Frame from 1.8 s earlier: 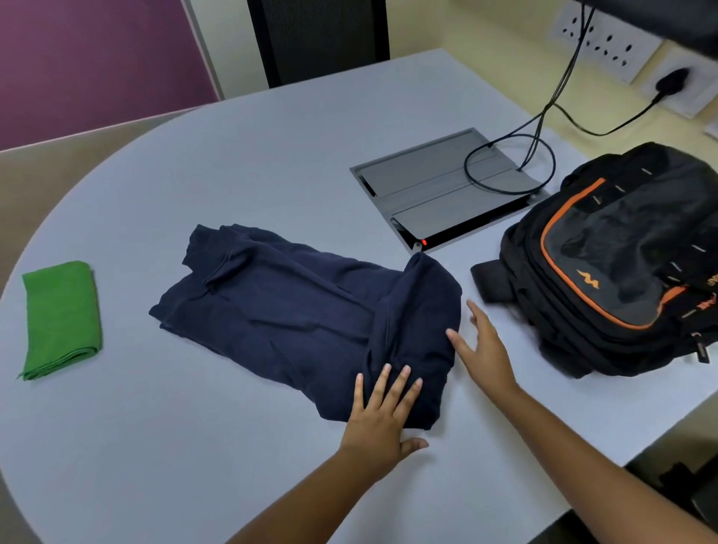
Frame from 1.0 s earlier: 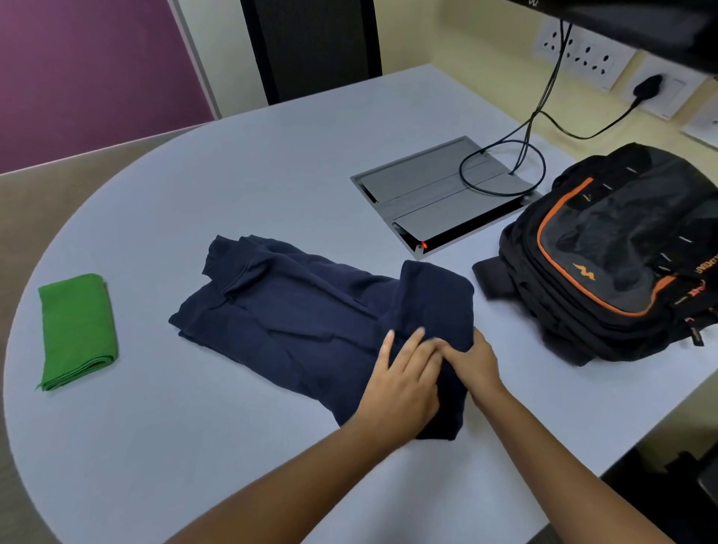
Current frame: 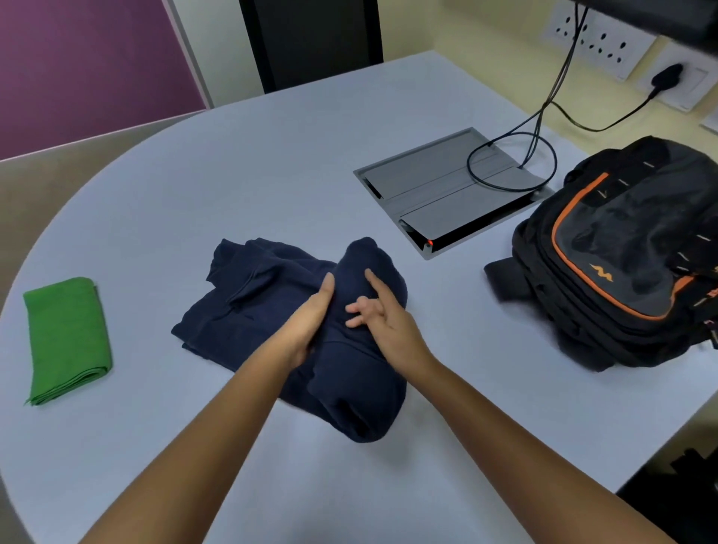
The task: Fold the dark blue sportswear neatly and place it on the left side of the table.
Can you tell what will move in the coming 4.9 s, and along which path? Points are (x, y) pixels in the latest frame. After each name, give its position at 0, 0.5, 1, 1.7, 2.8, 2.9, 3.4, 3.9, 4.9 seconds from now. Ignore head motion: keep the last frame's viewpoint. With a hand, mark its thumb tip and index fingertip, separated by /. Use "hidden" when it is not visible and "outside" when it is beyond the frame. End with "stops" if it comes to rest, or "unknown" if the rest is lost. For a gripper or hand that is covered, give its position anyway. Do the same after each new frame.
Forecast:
dark blue sportswear: (309, 325) (318, 336) (308, 336) (336, 335) (335, 341) (336, 339) (334, 339) (334, 342) (342, 368)
left hand: (341, 275)/(351, 297) (362, 373)/(360, 324) (369, 469)/(370, 389) (267, 359)/(257, 350) (356, 352)/(329, 315) (355, 352)/(328, 316) (345, 362)/(327, 323) (363, 452)/(338, 373) (329, 453)/(344, 405)
right hand: (358, 301)/(364, 271) (379, 309)/(379, 272) (355, 319)/(373, 300) (394, 303)/(410, 300) (365, 329)/(359, 296) (365, 325)/(361, 293) (367, 330)/(368, 282) (404, 415)/(369, 342) (393, 409)/(366, 371)

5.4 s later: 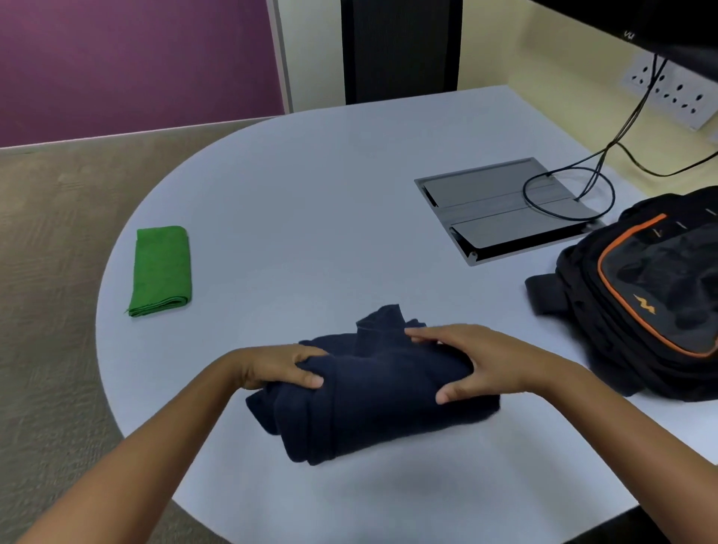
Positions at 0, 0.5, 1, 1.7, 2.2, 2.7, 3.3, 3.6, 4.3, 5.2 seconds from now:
dark blue sportswear: (376, 387) (376, 354) (372, 361) (368, 370) (365, 363) (368, 359) (366, 365) (370, 359) (375, 364) (342, 322)
left hand: (328, 390)/(344, 375) (350, 312)/(348, 286) (354, 333)/(334, 308) (310, 298)/(299, 315) (302, 293)/(299, 313) (353, 340)/(334, 306) (378, 363)/(355, 327) (373, 338)/(355, 299) (335, 319)/(313, 335) (290, 293)/(286, 292)
right hand: (435, 401)/(405, 333) (408, 302)/(410, 284) (393, 303)/(394, 283) (408, 305)/(403, 291) (415, 303)/(413, 284) (423, 321)/(422, 293) (410, 318)/(409, 292) (419, 296)/(414, 273) (392, 347)/(419, 329) (331, 318)/(341, 301)

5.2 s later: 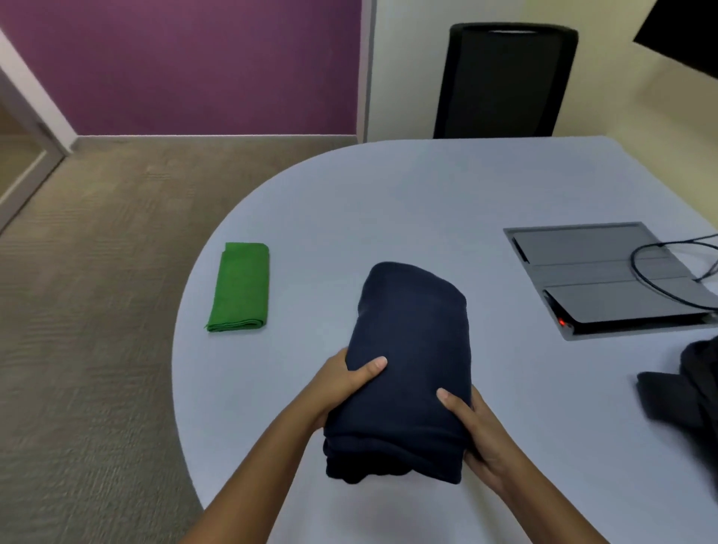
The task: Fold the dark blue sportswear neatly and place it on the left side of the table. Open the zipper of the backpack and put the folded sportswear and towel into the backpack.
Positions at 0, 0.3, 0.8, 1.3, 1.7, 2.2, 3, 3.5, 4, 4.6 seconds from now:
dark blue sportswear: (404, 368) (277, 281) (248, 286) (246, 281) (240, 277) (253, 291) stops
black and orange backpack: (696, 398) (696, 398) (696, 398) (696, 398) (696, 398) (696, 398) (696, 398) (696, 398) outside outside
left hand: (391, 354)/(378, 346) (270, 269)/(264, 266) (250, 288)/(214, 253) (243, 281)/(208, 251) (253, 282)/(231, 244) (398, 276)/(369, 213) outside outside outside (651, 445)/(595, 404)
right hand: (433, 393)/(435, 367) (317, 297)/(319, 280) (254, 292)/(273, 273) (268, 287)/(284, 253) (301, 292)/(319, 257) (430, 271)/(464, 211) outside outside outside outside

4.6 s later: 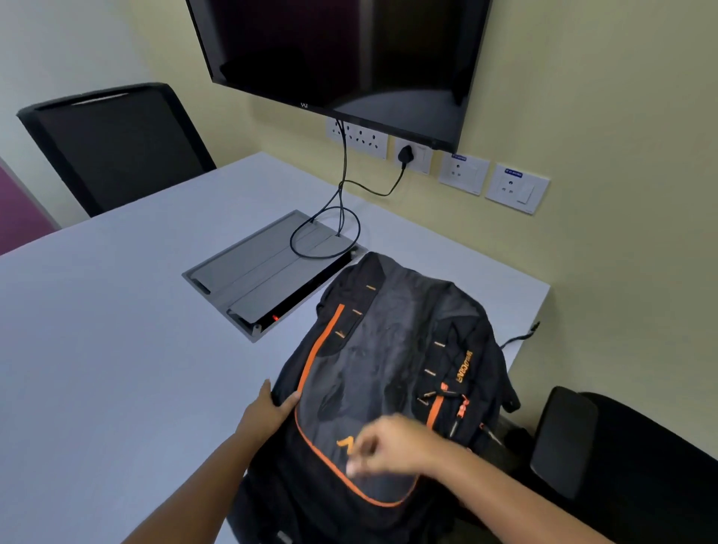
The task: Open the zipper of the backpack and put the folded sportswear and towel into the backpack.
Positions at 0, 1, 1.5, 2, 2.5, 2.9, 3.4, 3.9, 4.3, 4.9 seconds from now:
black and orange backpack: (376, 387) (343, 355) (219, 410) (211, 428) (208, 433) (212, 442) (222, 444) (234, 442) (225, 454) (209, 452)
left hand: (301, 391)/(274, 383) (132, 424)/(145, 426) (26, 539)/(30, 543) (109, 507)/(91, 471) (199, 495)/(188, 457) (203, 497)/(188, 456) (205, 496)/(187, 456) (194, 350)/(217, 310) (218, 357)/(256, 332) (224, 367)/(240, 345)
right hand: (344, 471)/(349, 458) (276, 245)/(275, 244) (111, 354)/(111, 345) (238, 404)/(243, 388) (208, 485)/(224, 468) (226, 400)/(230, 398) (221, 374)/(234, 373) (229, 336)/(235, 334) (240, 344)/(248, 340) (288, 471)/(296, 476)

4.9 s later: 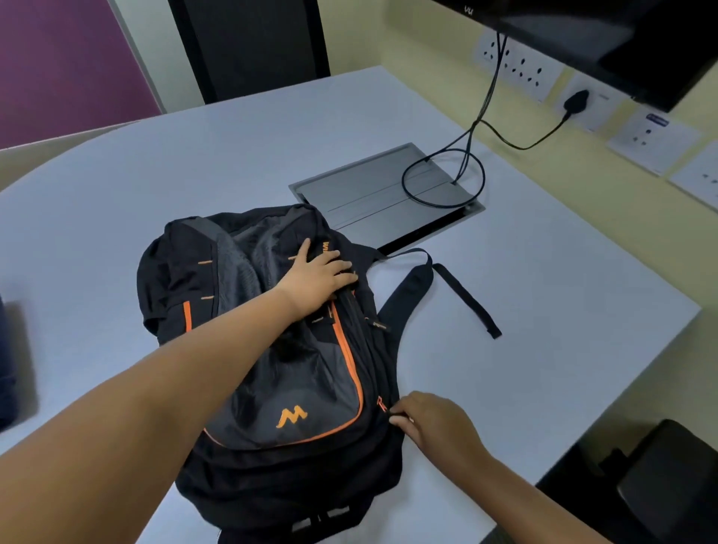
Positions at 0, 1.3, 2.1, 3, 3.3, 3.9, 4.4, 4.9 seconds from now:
black and orange backpack: (278, 359) (261, 382) (264, 385) (273, 399) (280, 393) (247, 403) (225, 385) (233, 388)
left hand: (336, 295)/(352, 278) (341, 433)/(323, 447) (353, 432)/(335, 462) (244, 465)/(236, 480) (198, 467)/(194, 506) (149, 433)/(138, 467) (130, 322)/(123, 345) (96, 412)/(78, 398)
right hand: (389, 416)/(393, 423) (373, 425)/(367, 412) (347, 421)/(345, 417) (374, 395)/(371, 392) (380, 374)/(366, 357) (238, 386)/(250, 374) (219, 293)/(230, 289) (241, 457)/(266, 448)

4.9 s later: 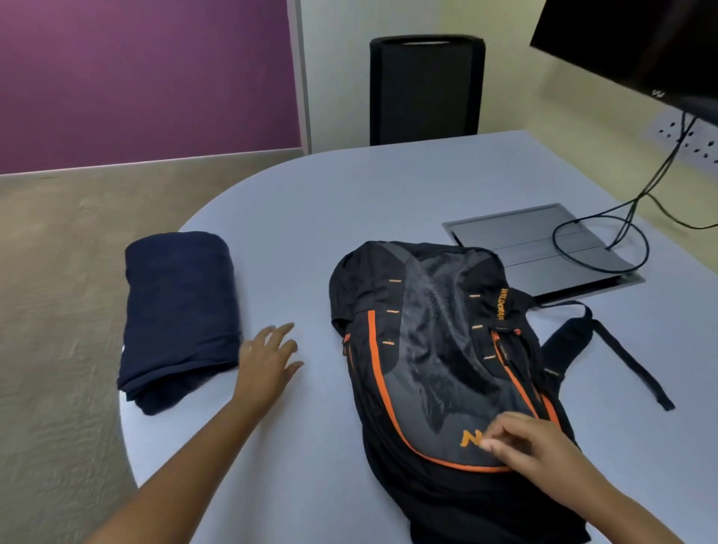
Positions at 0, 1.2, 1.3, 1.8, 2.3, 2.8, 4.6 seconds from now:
dark blue sportswear: (179, 316) (235, 385) (234, 384) (237, 386) (235, 389) (244, 425) (596, 373)
left hand: (292, 378)/(284, 362) (260, 454)/(256, 390) (263, 419)/(215, 371) (223, 379)/(213, 381) (192, 404)/(208, 390) (200, 424)/(215, 404) (577, 409)/(542, 349)
right hand: (486, 451)/(485, 453) (378, 453)/(383, 457) (387, 449)/(395, 453) (413, 436)/(422, 446) (314, 383)/(314, 370) (281, 386)/(275, 382) (650, 451)/(608, 413)

